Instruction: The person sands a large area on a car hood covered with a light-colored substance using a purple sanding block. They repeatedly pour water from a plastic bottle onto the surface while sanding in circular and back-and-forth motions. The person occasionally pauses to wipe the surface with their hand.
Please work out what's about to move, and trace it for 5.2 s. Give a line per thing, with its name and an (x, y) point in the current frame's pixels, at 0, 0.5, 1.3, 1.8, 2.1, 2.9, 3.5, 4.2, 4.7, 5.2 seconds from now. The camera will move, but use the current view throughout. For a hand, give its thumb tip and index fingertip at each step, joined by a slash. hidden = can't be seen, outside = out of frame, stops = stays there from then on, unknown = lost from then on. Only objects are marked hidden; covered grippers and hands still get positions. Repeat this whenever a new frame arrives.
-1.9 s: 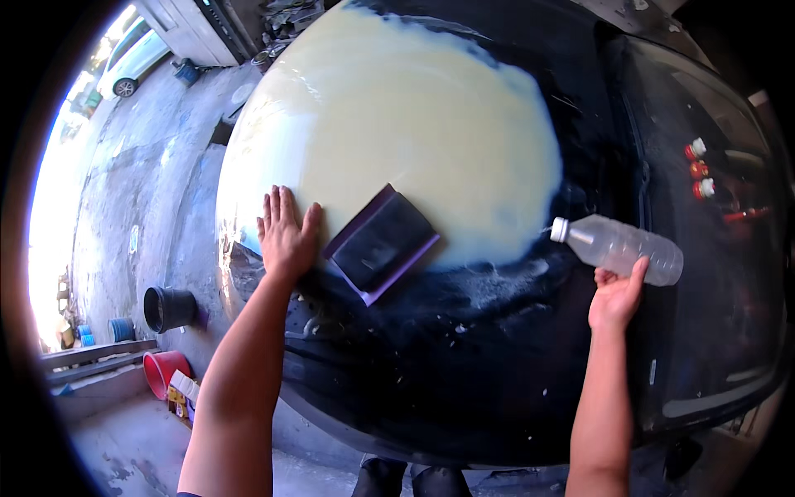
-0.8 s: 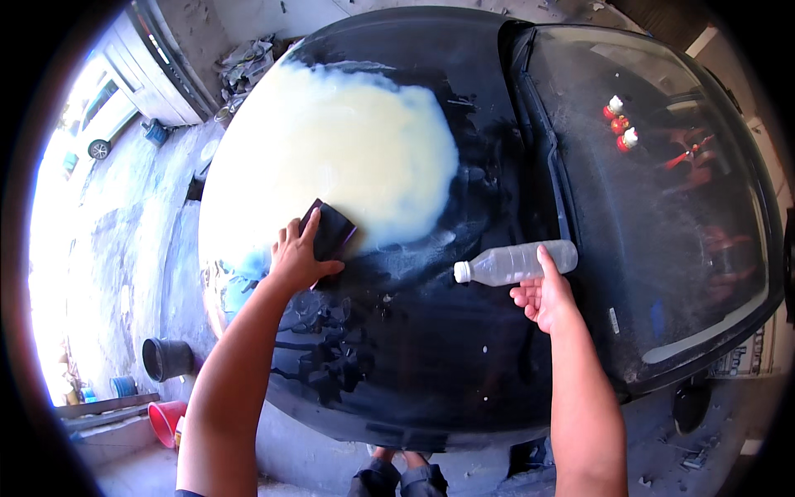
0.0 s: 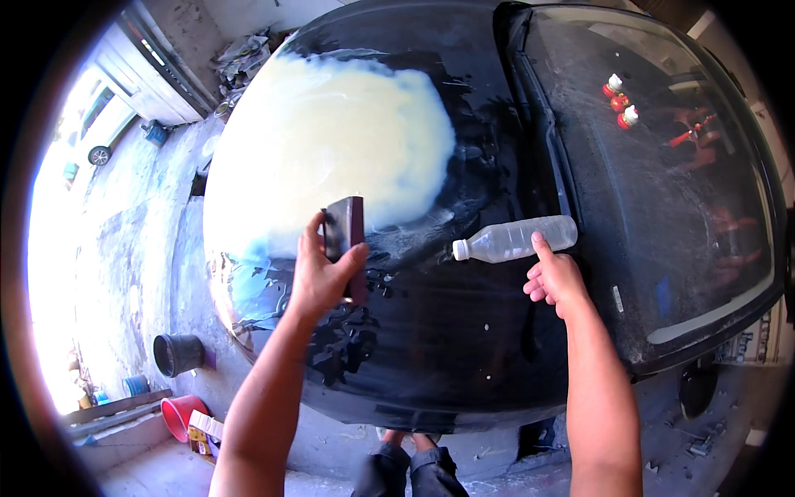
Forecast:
clear plastic water bottle: (517, 239) (517, 239) (517, 239) (517, 239) (517, 239) (517, 239) (517, 239) (532, 236) (400, 133) (248, 281)
grey sanding block: (340, 239) (396, 285) (435, 291) (399, 308) (398, 301) (386, 298) (365, 276) (600, 233) (581, 261) (415, 228)
purple sandpaper sheet: (355, 246) (392, 286) (378, 308) (361, 313) (356, 304) (345, 298) (335, 282) (595, 233) (577, 262) hidden
left hand: (361, 251)/(320, 219) (381, 281)/(347, 259) (353, 296)/(362, 285) (345, 302)/(364, 281) (340, 305)/(362, 280) (352, 319)/(358, 281) (353, 289)/(346, 269) (518, 264)/(521, 201) (424, 168)/(398, 145) (248, 287)/(244, 267)
right hand: (538, 233)/(534, 275) (415, 305)/(424, 269) (435, 314)/(432, 275) (412, 319)/(404, 292) (410, 314)/(404, 289) (392, 319)/(400, 279) (370, 317)/(372, 274) (644, 236)/(599, 205) (596, 251)/(581, 234) (412, 251)/(387, 228)

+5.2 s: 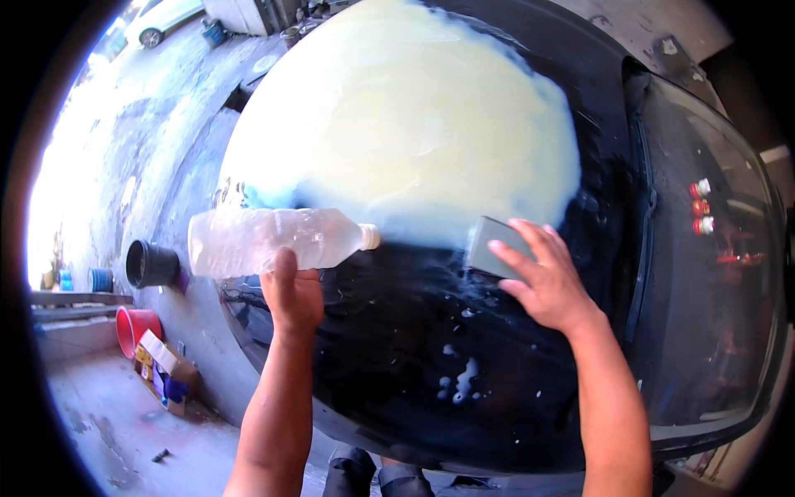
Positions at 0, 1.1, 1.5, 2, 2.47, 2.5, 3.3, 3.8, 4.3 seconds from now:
clear plastic water bottle: (280, 241) (227, 258) (218, 258) (216, 257) (213, 257) (211, 258) (209, 277) (200, 281) (199, 288)
grey sanding block: (502, 251) (385, 223) (403, 230) (361, 233) (327, 215) (324, 216) (302, 203) (263, 188) (253, 176)
left hand: (279, 253)/(277, 217) (216, 278)/(233, 242) (210, 277)/(226, 244) (212, 274)/(225, 242) (210, 274)/(222, 243) (210, 275)/(222, 243) (209, 299)/(219, 267) (199, 304)/(211, 270) (202, 302)/(211, 275)
right hand: (505, 283)/(493, 248) (410, 253)/(372, 223) (419, 255)/(385, 224) (386, 266)/(356, 233) (353, 251)/(326, 221) (349, 248)/(322, 218) (319, 231)/(296, 203) (278, 207)/(257, 183) (263, 192)/(251, 171)

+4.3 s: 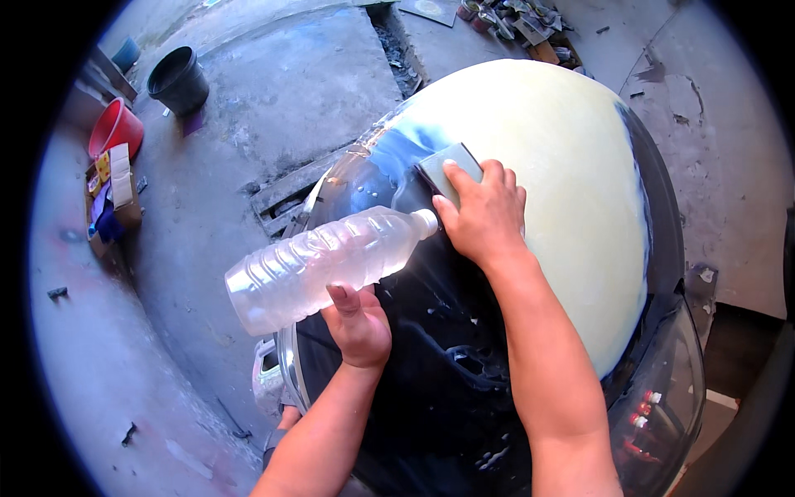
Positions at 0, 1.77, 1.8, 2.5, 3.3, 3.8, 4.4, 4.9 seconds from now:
clear plastic water bottle: (328, 265) (336, 265) (332, 266) (332, 269) (345, 274) (352, 271) (356, 265) (354, 258)
grey sanding block: (452, 175) (437, 163) (430, 161) (447, 191) (450, 225) (482, 275) (476, 234) (467, 216)
left hand: (328, 292)/(327, 237) (334, 291)/(337, 248) (334, 290)/(335, 245) (333, 300)/(332, 252) (337, 307)/(343, 253) (340, 305)/(351, 251) (328, 292)/(356, 245) (333, 286)/(350, 238)
right hand: (447, 201)/(454, 167) (439, 204)/(436, 167) (432, 191)/(429, 156) (454, 221)/(446, 188) (456, 256)/(446, 218) (478, 305)/(477, 265) (469, 266)/(476, 229) (463, 255)/(470, 215)

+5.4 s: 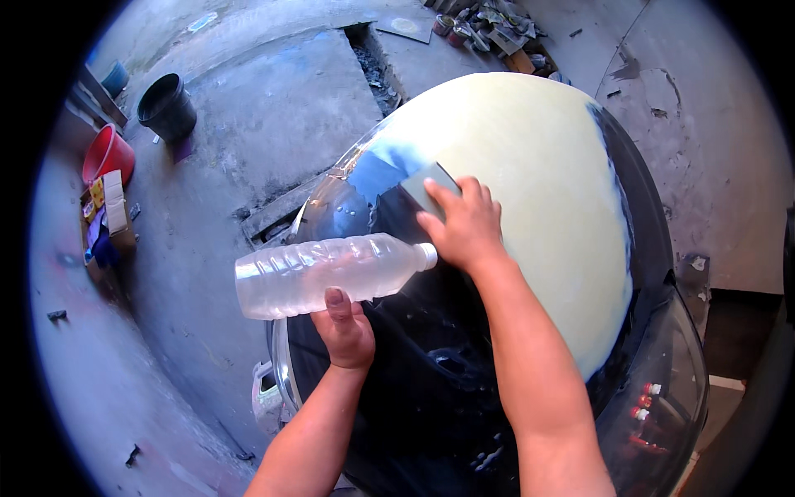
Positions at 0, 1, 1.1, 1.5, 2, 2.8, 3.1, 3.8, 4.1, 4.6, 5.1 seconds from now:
clear plastic water bottle: (330, 272) (342, 273) (341, 272) (342, 277) (344, 278) (344, 265) (344, 264) (338, 254) (343, 265) stops
grey sanding block: (432, 193) (416, 166) (408, 160) (434, 196) (484, 289) (483, 287) (505, 333) (471, 277) (509, 344) (498, 333) (480, 297)
left hand: (328, 292)/(331, 252) (351, 293)/(342, 257) (349, 295)/(339, 258) (341, 300)/(345, 262) (342, 298)/(347, 262) (329, 276)/(344, 247) (323, 270)/(339, 243) (310, 260)/(331, 233) (319, 272)/(337, 244) (334, 284)/(339, 252) (341, 284)/(342, 256)
right hand: (427, 216)/(432, 185) (416, 189)/(417, 160) (408, 179)/(411, 151) (435, 227)/(433, 194) (485, 321)/(482, 287) (485, 318)/(485, 287) (504, 359)/(508, 334) (471, 311)/(473, 280) (507, 371)/(510, 345) (496, 355)/(500, 325) (478, 328)/(480, 294)

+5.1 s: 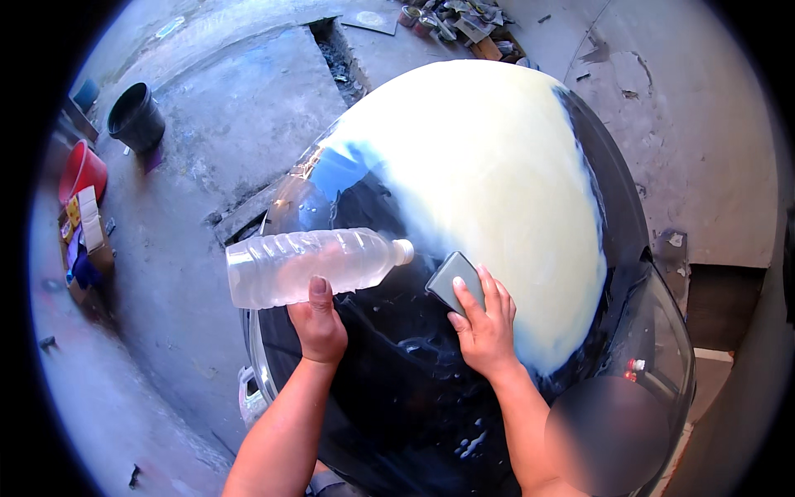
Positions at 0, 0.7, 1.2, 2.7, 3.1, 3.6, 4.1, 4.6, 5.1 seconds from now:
clear plastic water bottle: (316, 265) (323, 268) (317, 275) (319, 273) (322, 264) (325, 260) (423, 308) (498, 310) (500, 307)
grey sanding block: (456, 285) (456, 178) (430, 196) (456, 270) (496, 194) (526, 223) (565, 262) (572, 293) (582, 318)
purple sandpaper sheet: hidden hidden hidden hidden (480, 196) (511, 224) (553, 257) (563, 290) (575, 315)
left hand: (313, 279)/(313, 251) (329, 286)/(323, 254) (331, 294)/(323, 261) (324, 293)/(321, 260) (317, 285)/(330, 256) (306, 277)/(323, 249) (427, 342)/(415, 286) (508, 346)/(498, 292) (506, 341)/(498, 299)
right hand: (456, 317)/(455, 282) (452, 203)/(457, 172) (432, 227)/(429, 190) (454, 302)/(453, 265) (488, 217)/(496, 189) (512, 249)/(525, 225) (551, 278)/(568, 259) (562, 303)/(577, 287) (570, 327)/(586, 313)

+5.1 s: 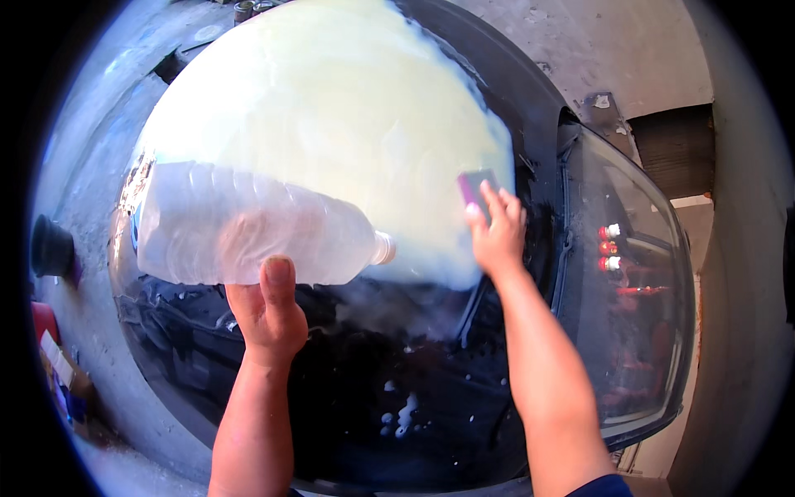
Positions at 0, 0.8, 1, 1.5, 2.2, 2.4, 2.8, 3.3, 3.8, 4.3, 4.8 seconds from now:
clear plastic water bottle: (258, 229) (209, 245) (194, 260) (152, 293) (127, 297) (135, 298) (144, 281) (238, 196) (266, 192) (313, 198) (305, 193)
grey sanding block: (479, 195) (437, 227) (421, 233) (367, 256) (419, 277) (268, 196) (407, 260) (414, 261) (423, 238) (466, 184) (496, 181)
purple sandpaper sheet: (468, 195) (419, 235) (406, 252) hidden hidden hidden hidden hidden hidden (454, 189) (487, 178)
left hand: (277, 271)/(271, 219) (219, 268)/(207, 212) (193, 287)/(186, 224) (143, 331)/(132, 248) (145, 321)/(120, 244) (131, 338)/(122, 251) (172, 295)/(135, 236) (265, 201)/(239, 169) (271, 203)/(256, 177) (326, 220)/(298, 175) (303, 215)/(283, 175)
right hand: (470, 213)/(482, 187) (432, 252)/(437, 217) (422, 267)/(426, 225) (378, 287)/(362, 251) (417, 303)/(405, 270) (277, 252)/(264, 210) (406, 287)/(404, 254) (405, 283)/(414, 247) (410, 265)/(420, 228) (455, 204)/(469, 180) (488, 190)/(501, 174)

